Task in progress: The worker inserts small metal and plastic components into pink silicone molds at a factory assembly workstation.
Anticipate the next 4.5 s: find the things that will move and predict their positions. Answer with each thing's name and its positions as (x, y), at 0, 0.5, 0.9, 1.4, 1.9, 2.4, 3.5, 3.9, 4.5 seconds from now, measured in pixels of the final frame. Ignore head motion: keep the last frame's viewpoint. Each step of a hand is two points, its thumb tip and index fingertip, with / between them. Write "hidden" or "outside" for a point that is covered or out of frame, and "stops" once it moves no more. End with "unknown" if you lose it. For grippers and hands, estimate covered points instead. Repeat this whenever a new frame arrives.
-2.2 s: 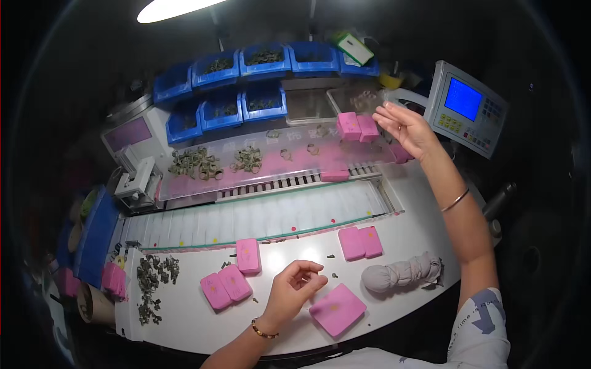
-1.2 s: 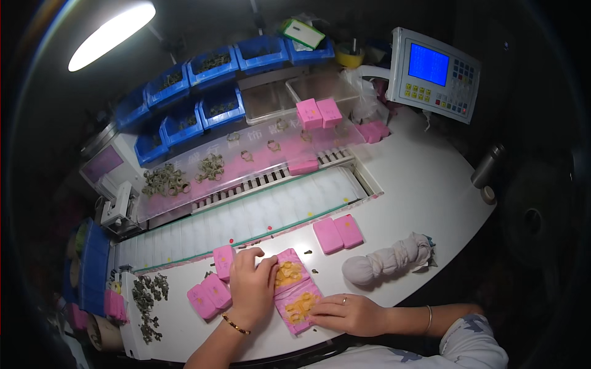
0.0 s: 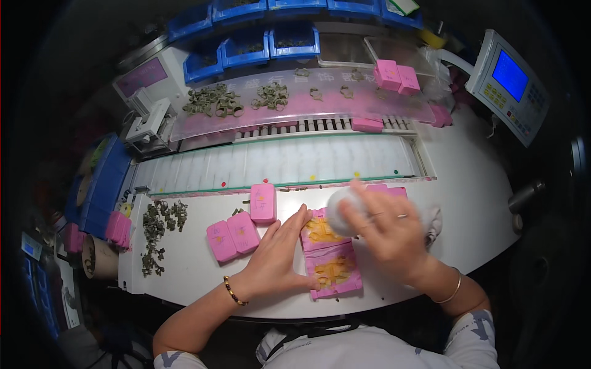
large pink silicone mold: (331, 254) (333, 259) (329, 253) (331, 253) (337, 240) (336, 239) (204, 156) (175, 155) (175, 155)
tied white cloth powder bag: (379, 215) (362, 227) (380, 267) (387, 251) (431, 247) stops
small pink silicone mold: (377, 188) (377, 188) (377, 188) (377, 188) (377, 188) (377, 188) (377, 188) (379, 203) (379, 200)
left hand: (318, 285)/(302, 206) (320, 280)/(298, 202) (319, 284)/(303, 208) (318, 280)/(303, 208) (307, 267)/(303, 222) (317, 248)/(313, 227) (245, 172)/(225, 152) (344, 250)/(345, 225) (352, 262)/(352, 230)
right hand: (365, 230)/(348, 202) (335, 250)/(313, 235) (357, 292)/(335, 279) (363, 271)/(343, 257) (360, 271)/(359, 217) (352, 247)/(353, 229) (401, 220)/(394, 183) (381, 227)/(379, 184) (381, 222)/(380, 181)

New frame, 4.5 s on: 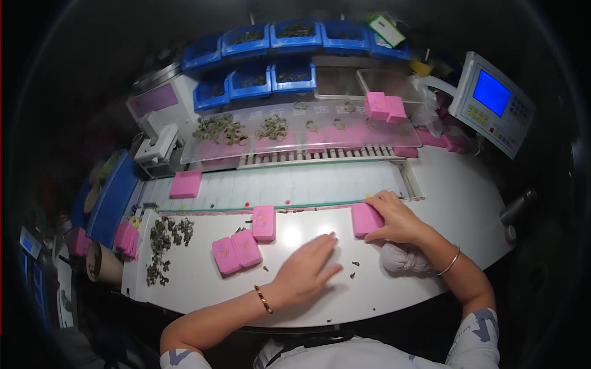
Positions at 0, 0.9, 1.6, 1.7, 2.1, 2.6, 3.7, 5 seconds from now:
pink silicone ring mold with yellow cavity: hidden (410, 137) (410, 137) (411, 135) hidden hidden (385, 224) (356, 285)
row of pink silicone molds: (440, 141) (440, 141) (438, 143) (441, 140) (439, 143) (450, 157) (425, 219) (427, 220)
small pink silicone mold: (365, 220) (332, 241) hidden hidden hidden hidden (354, 231) (323, 235)
left hand: (341, 276)/(341, 247) (405, 183)/(408, 163) (402, 154)/(403, 142) (408, 153)/(410, 138) (420, 147)/(415, 135) (435, 169)/(432, 154) (358, 247)/(359, 194) (347, 306)/(340, 277)
right hand: (368, 241)/(366, 203) (440, 186)/(445, 175) (438, 158)/(442, 152) (438, 156)/(443, 150) (455, 143)/(458, 138) (462, 152)/(463, 149) (437, 220)/(444, 194) (351, 294)/(339, 269)

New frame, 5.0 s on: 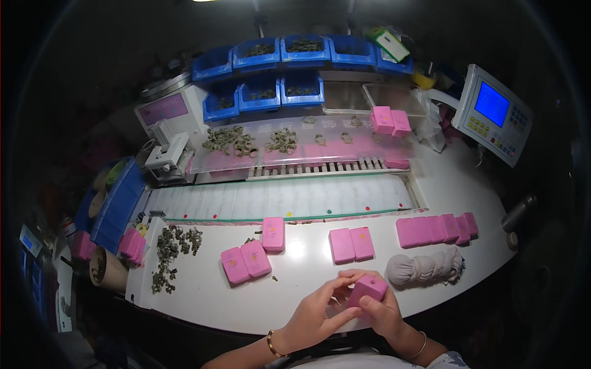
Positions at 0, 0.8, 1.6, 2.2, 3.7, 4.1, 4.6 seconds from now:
pink silicone ring mold with yellow cavity: (368, 292) (358, 302) (368, 276) (348, 288) (328, 280) (316, 281) (327, 302)
gray-green ring casting: hidden hidden hidden (348, 290) (325, 276) (358, 257) (357, 267)
left hand: (358, 312)/(352, 285) (353, 326)/(352, 314) (296, 283)/(282, 282) (349, 310)/(352, 270) (313, 252)/(322, 266) (297, 243)/(312, 256) (324, 260)/(335, 258)
right hand: (363, 301)/(351, 276) (358, 303)/(341, 285) (375, 273)/(361, 255) (349, 307)/(344, 268) (330, 282)/(335, 257) (355, 257)/(360, 235) (358, 263)/(350, 252)

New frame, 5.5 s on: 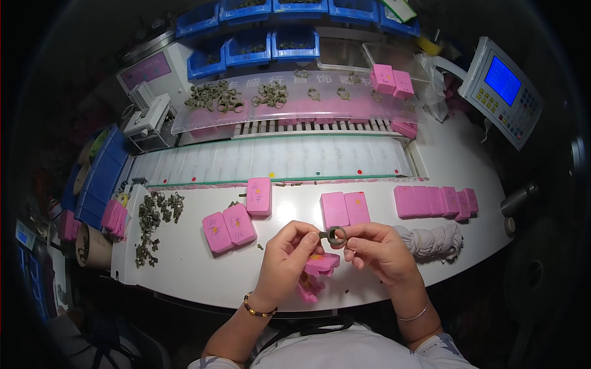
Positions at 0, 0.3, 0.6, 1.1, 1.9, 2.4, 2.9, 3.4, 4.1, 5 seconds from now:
tied white cloth powder bag: (427, 243) (427, 243) (427, 243) (427, 243) (427, 243) (427, 243) (427, 243) (427, 243) (427, 243) (397, 242)
pink silicone ring mold with yellow cavity: (316, 275) (320, 278) (331, 269) (326, 278) (295, 252) (215, 115) (222, 102) (287, 210) (314, 238) (327, 248)
gray-green ring casting: (336, 237) (337, 236) (347, 240) (350, 244) (312, 210) hidden hidden hidden hidden hidden
left hand: (313, 235)/(318, 236) (315, 237)/(322, 233) (327, 244)/(327, 239) (335, 247)/(337, 238) (307, 215)/(303, 212) (226, 91)/(223, 98) (230, 80)/(228, 88) (272, 159)/(295, 170) (289, 194)/(334, 209) (310, 195)/(342, 210)
right hand: (350, 243)/(338, 231) (340, 247)/(334, 231) (340, 249)/(337, 235) (349, 245)/(344, 230) (348, 241)/(345, 220) (350, 250)/(348, 233) (350, 250)/(349, 233) (324, 267)/(325, 233) (322, 287)/(305, 276) (375, 253)/(348, 238)

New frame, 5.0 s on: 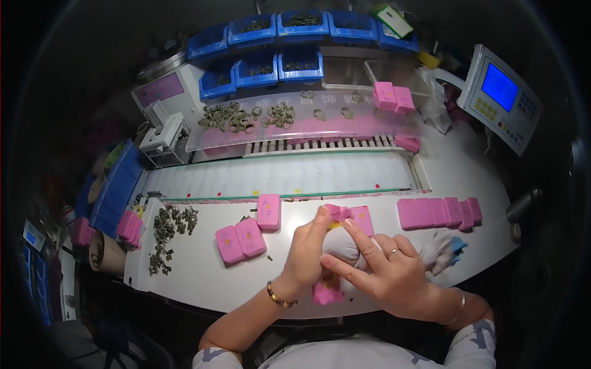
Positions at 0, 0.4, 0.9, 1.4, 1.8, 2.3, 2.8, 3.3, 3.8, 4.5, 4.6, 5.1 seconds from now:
tied white cloth powder bag: (390, 249) (366, 263) (372, 270) (407, 256) stops
pink silicone ring mold with yellow cavity: (331, 258) (298, 236) (294, 240) (286, 242) (233, 229) (294, 234) (314, 242) (313, 236) (321, 237) (334, 239) (333, 240) (335, 244)
small pink and blue mold insert: hidden hidden hidden hidden hidden (410, 232) (373, 255) (391, 238) (390, 240) (346, 255) (345, 256) (345, 261)
left hand: (314, 209)/(345, 223) (268, 204)/(306, 193) (253, 208)/(289, 189) (246, 205)/(293, 216) (198, 214)/(221, 209) (301, 249)/(292, 220) (324, 262)/(313, 231) (324, 261)/(310, 225) (332, 261)/(317, 225) (338, 266)/(328, 230) (337, 268)/(331, 232) (342, 271)/(334, 237)
right hand: (374, 261)/(347, 247) (350, 273)/(320, 258) (365, 280)/(330, 272) (347, 275)/(332, 251) (304, 296)/(296, 284) (410, 239)/(402, 223) (378, 254)/(377, 248) (399, 239)/(403, 235) (392, 245)/(397, 239) (357, 259)/(358, 259) (356, 259)/(355, 261) (354, 265)/(351, 268)

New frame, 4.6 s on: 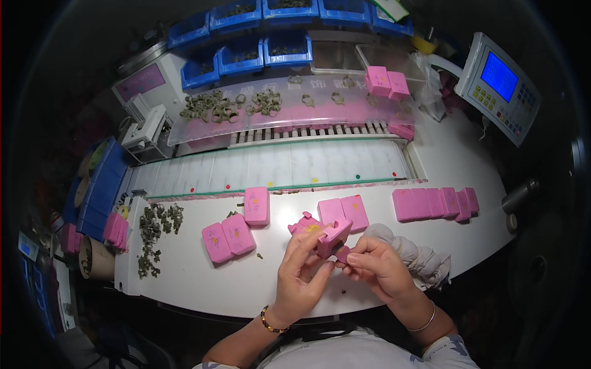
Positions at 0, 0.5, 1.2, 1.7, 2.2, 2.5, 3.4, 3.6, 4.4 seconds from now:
pink silicone ring mold with yellow cavity: (329, 236) (331, 241) (314, 227) (317, 230) (330, 257) (338, 298) (337, 281) stops
small pink and blue mold insert: (342, 254) (342, 259) (350, 267) (344, 267) hidden hidden hidden hidden hidden
left hand: (334, 265)/(326, 228) (339, 269)/(329, 233) (300, 233)/(314, 219) (305, 238)/(318, 223) (307, 244)/(324, 227) (326, 262)/(352, 261) (328, 255)/(345, 257) (331, 257)/(344, 258) (333, 265)/(346, 262)
right hand: (354, 256)/(353, 257) (351, 261)/(348, 264) (356, 274)/(360, 274) (347, 268)/(359, 270) (366, 241)/(366, 223) (341, 275)/(330, 258) (351, 232)/(351, 240) (352, 234)/(352, 243) (357, 237)/(352, 246)

